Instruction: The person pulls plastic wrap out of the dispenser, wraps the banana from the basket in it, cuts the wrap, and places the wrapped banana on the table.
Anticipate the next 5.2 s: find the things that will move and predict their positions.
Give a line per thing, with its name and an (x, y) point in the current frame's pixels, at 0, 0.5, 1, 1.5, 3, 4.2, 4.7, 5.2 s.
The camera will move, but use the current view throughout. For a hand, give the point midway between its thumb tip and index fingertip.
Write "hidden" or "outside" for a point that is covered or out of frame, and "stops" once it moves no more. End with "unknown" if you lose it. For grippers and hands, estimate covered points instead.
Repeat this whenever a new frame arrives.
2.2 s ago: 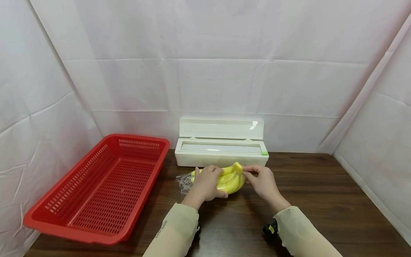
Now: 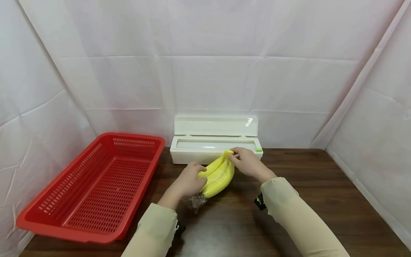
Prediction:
left hand: (211, 172) (199, 180) (196, 190) (196, 188) (202, 192) (204, 188) (205, 192) (206, 192)

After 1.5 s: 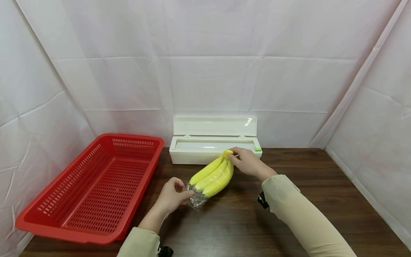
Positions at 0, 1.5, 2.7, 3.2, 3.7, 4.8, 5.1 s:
left hand: (195, 188) (201, 191) (203, 188) stops

